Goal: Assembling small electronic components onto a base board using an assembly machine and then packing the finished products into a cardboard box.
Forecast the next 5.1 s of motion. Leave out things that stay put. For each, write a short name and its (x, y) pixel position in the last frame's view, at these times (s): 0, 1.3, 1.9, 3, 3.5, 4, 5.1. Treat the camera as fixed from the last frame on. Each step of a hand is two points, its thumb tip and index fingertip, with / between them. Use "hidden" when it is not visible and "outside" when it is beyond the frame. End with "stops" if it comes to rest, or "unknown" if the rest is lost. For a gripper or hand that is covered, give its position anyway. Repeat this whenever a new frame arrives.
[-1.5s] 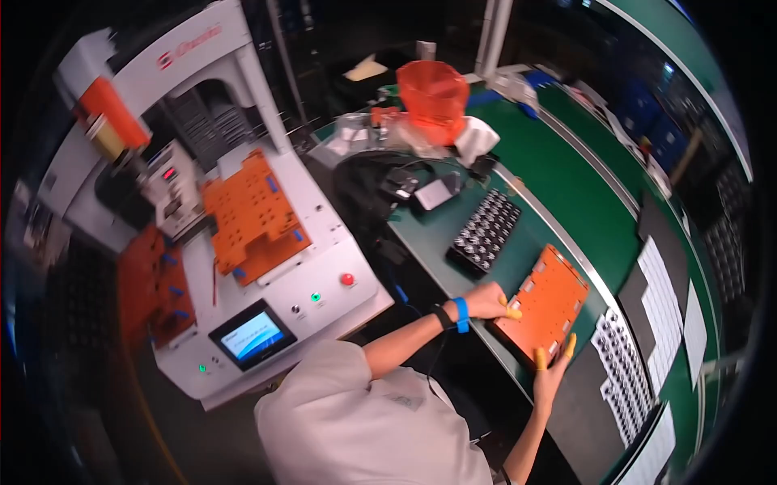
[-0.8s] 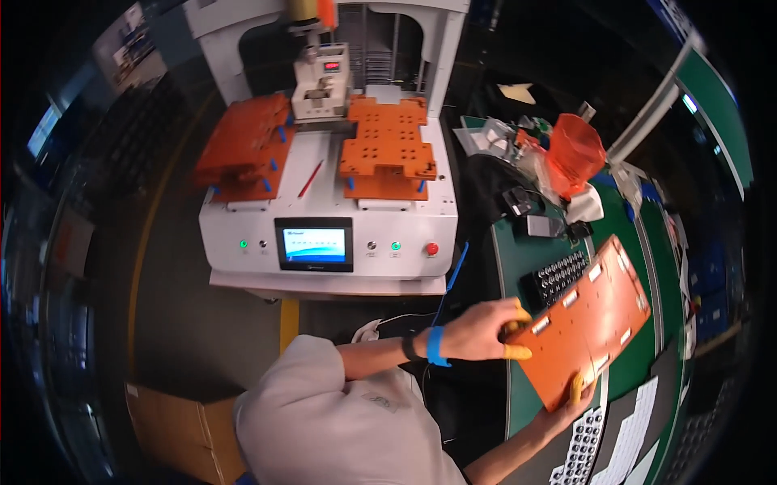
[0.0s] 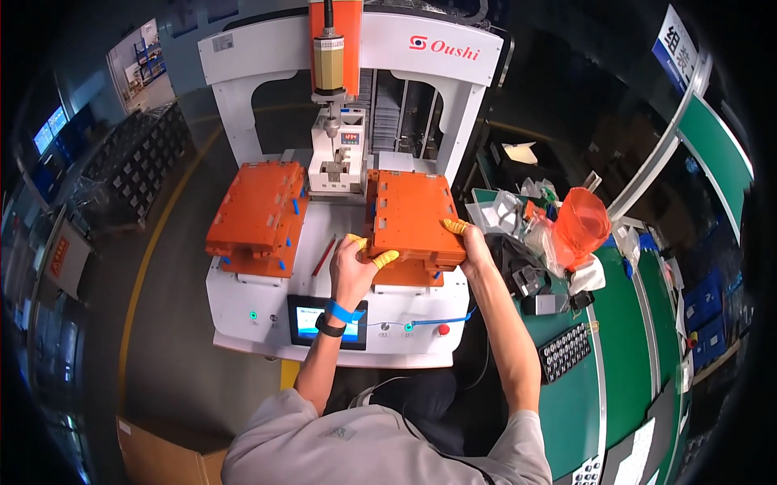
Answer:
orange hinged fixture: (415, 216) (413, 192) stops
orange hinged fixture: (256, 209) (256, 209) (256, 209) (259, 203) (248, 220) (482, 289) (568, 434)
left hand: (393, 255)/(372, 246) (326, 264)/(316, 254) (288, 278)/(284, 264) (225, 212)/(233, 215) (229, 257)/(219, 236) (355, 307)/(389, 289) (542, 435)/(553, 421)
right hand: (449, 223)/(438, 219) (402, 352)/(403, 325) (409, 351)/(410, 337) (478, 338)/(480, 322) (478, 329)/(476, 315) (517, 386)/(531, 337) (580, 448)/(575, 444)

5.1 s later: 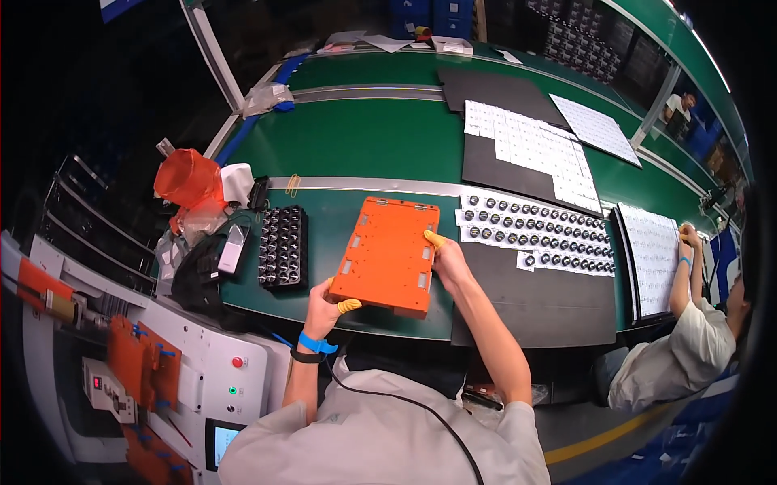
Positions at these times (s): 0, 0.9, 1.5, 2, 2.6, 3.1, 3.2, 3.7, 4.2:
orange hinged fixture: (387, 255) (386, 239) (383, 240) (380, 246) (392, 209) stops
white board with round component: hidden hidden hidden (415, 222) (415, 222) (416, 221) (417, 220) (495, 247) (505, 302)
right hand: (426, 231)/(419, 236) (396, 296)/(405, 262) (400, 293)/(406, 265) (395, 224)/(412, 202) (421, 155)/(420, 158) (430, 228)/(437, 232) (433, 227)/(436, 228) (492, 247)/(500, 250) (510, 285)/(522, 283)

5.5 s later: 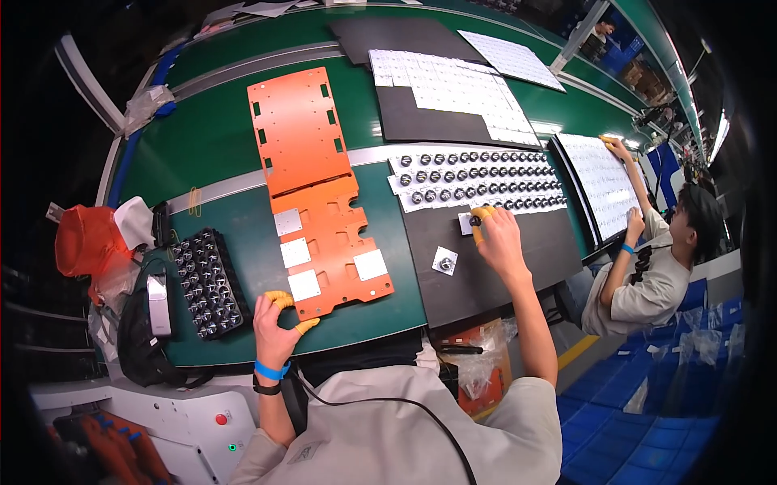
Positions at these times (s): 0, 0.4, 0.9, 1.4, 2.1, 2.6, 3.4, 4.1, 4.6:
white board with round component: (444, 261) (444, 261) (446, 232) (456, 219) hidden hidden hidden hidden (461, 214)
white board with round component: (369, 264) (369, 264) (369, 264) (369, 264) (367, 264) (363, 258) (355, 239) (357, 255) (369, 262)
white board with round component: (303, 285) (303, 285) (303, 285) (303, 285) (303, 285) (299, 277) (290, 251) (293, 273) (303, 284)
right hand: (481, 228)/(477, 214) (480, 220)/(477, 207) (452, 243)/(459, 232) (461, 222)/(464, 210) (366, 263)/(384, 268) (360, 252)/(375, 259) (353, 230)/(367, 227) (349, 242)/(365, 252) (371, 251)/(379, 263)

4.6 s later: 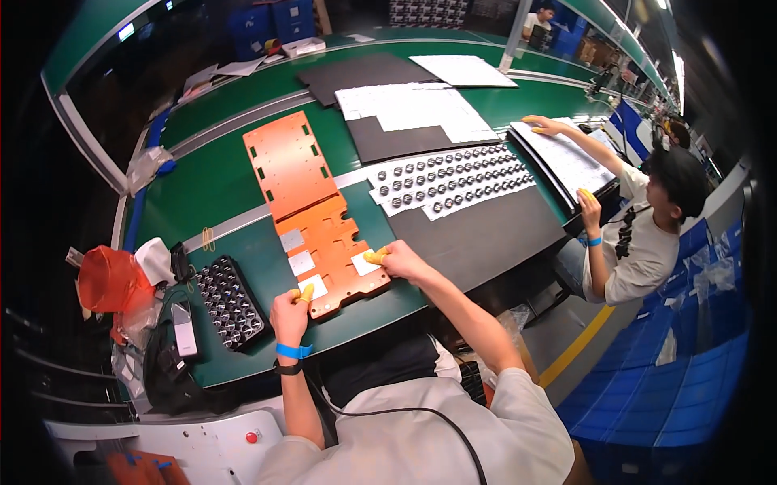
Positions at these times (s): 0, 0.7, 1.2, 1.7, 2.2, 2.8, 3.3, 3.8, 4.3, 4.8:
white board with round component: (365, 262) (361, 279) (363, 271) (434, 231) (424, 218) (425, 212) stops
white board with round component: (312, 287) (304, 300) (306, 299) (305, 298) (304, 299) (359, 287) (402, 226) (414, 218) stops
left hand: (308, 290)/(302, 298) (302, 300)/(295, 307) (303, 299)/(297, 305) (302, 299)/(296, 306) (302, 300)/(295, 307) (344, 285)/(364, 283) (334, 274)/(334, 269) (286, 256)/(278, 257) (284, 247)/(282, 256) (287, 261)/(282, 277)
right hand: (366, 256)/(376, 267) (362, 275)/(374, 281) (367, 263)/(376, 264) (448, 234)/(443, 219) (428, 220)/(431, 207) (374, 291)/(367, 271) (407, 234)/(411, 220) (416, 222)/(418, 206) (417, 225)/(418, 212) (331, 247)/(335, 238)

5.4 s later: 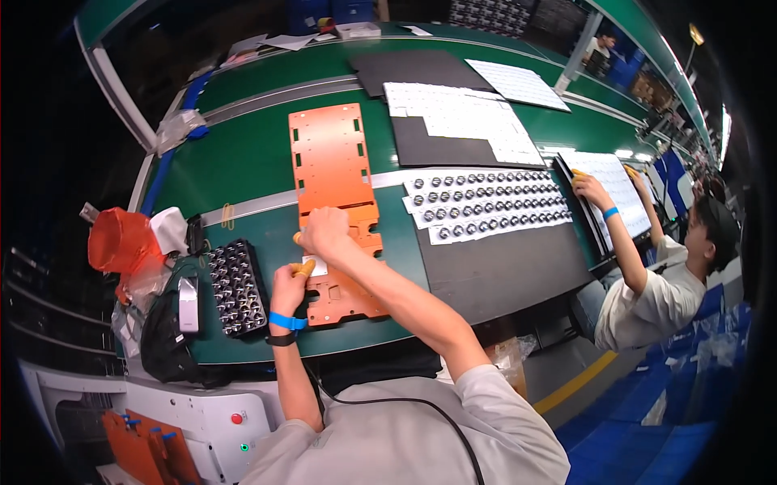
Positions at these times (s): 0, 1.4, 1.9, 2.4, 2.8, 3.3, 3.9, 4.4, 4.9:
white board with round component: (307, 233) (482, 273) (427, 246) (426, 234) stops
white board with round component: (314, 264) (456, 296) (441, 305) (438, 309) (422, 289) (462, 283) (568, 230) (570, 228) (571, 223)
left hand: (307, 263)/(305, 272) (457, 309)/(449, 288) (439, 317)/(433, 304) (439, 315)/(427, 308) (430, 295)/(412, 291) (458, 300)/(451, 283) (388, 298)/(382, 284) (374, 296)/(372, 284) (371, 277)/(372, 266)
right hand: (299, 236)/(317, 231) (483, 271)/(489, 260) (433, 249)/(437, 237) (428, 238)/(435, 225) (426, 263)/(434, 256) (472, 283)/(477, 276) (569, 229)/(577, 225) (567, 225)/(581, 217) (464, 148)/(477, 132)

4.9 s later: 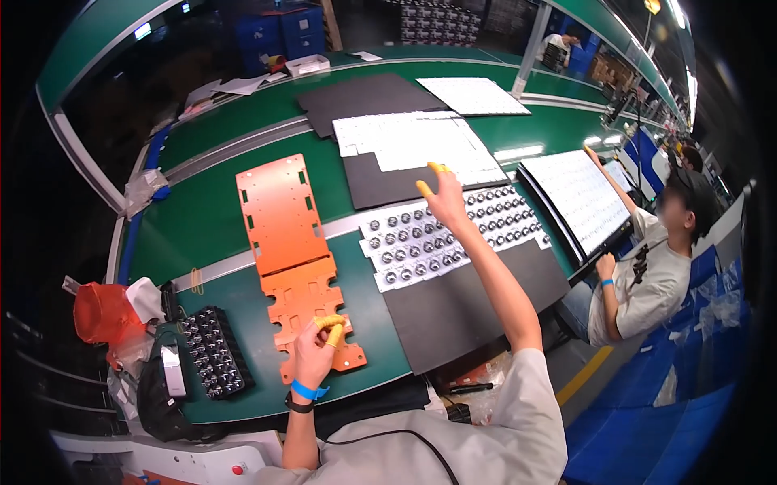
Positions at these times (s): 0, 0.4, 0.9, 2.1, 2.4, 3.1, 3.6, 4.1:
small white square board: hidden (388, 165) (387, 159) (351, 184) (340, 168) (333, 265) (334, 259) (331, 271)
small white square board: hidden hidden hidden (362, 195) (362, 195) (359, 194) (324, 233) (331, 269)
left hand: (338, 332)/(338, 322) (338, 336)/(337, 327) (339, 333)/(338, 325) (344, 331)/(345, 321) (321, 270)/(342, 262) (327, 240)/(344, 246) (312, 237)/(340, 235) (329, 243)/(333, 257)
right hand: (419, 183)/(431, 164) (393, 157)/(426, 153) (383, 158)/(412, 153) (354, 176)/(353, 173) (341, 167)/(344, 164) (361, 189)/(358, 189) (338, 229)/(334, 221) (380, 180)/(377, 178)

